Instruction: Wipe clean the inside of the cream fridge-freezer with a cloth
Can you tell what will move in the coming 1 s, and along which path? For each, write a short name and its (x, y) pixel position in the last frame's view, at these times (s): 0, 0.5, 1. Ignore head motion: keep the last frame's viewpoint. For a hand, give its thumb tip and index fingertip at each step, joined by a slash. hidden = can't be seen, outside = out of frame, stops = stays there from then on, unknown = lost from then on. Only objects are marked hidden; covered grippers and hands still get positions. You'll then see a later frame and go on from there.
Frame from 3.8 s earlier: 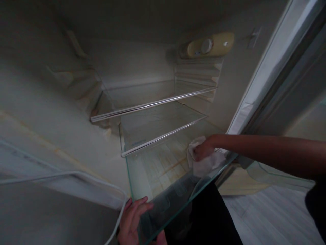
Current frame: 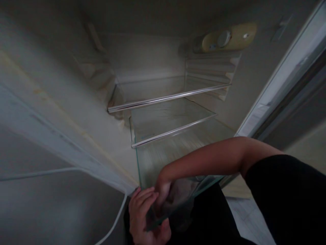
left hand: (161, 214)/(155, 198) (160, 210)/(155, 207) (215, 205)/(221, 190)

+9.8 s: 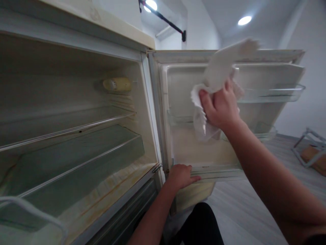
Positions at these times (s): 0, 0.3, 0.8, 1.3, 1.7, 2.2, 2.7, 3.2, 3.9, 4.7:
white cleaning cloth: hidden (179, 126) (188, 126) (182, 127) (192, 125) (188, 126) (200, 122) (196, 97) (178, 61) (199, 85)

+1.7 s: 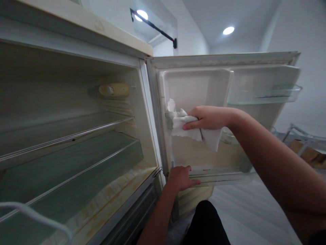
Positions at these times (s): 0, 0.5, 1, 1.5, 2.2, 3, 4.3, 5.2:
white cleaning cloth: (193, 127) (189, 129) (200, 124) (195, 99) (178, 65) (197, 88) (203, 97) (208, 92)
right hand: (183, 129)/(188, 129) (176, 130)/(182, 127) (192, 125)/(202, 127) (194, 88)/(192, 88) (169, 93)/(161, 57) (190, 114)/(179, 92) (199, 107)/(189, 108) (209, 95)/(197, 98)

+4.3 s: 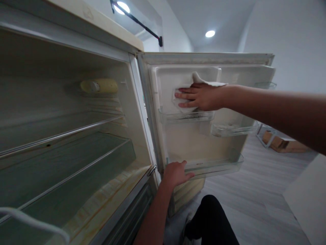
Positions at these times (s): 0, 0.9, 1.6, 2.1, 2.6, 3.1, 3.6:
white cleaning cloth: (194, 94) (199, 89) (178, 109) (165, 121) (192, 121) (173, 121) (184, 119)
right hand: (190, 104)/(181, 105) (200, 92)/(190, 94) unknown

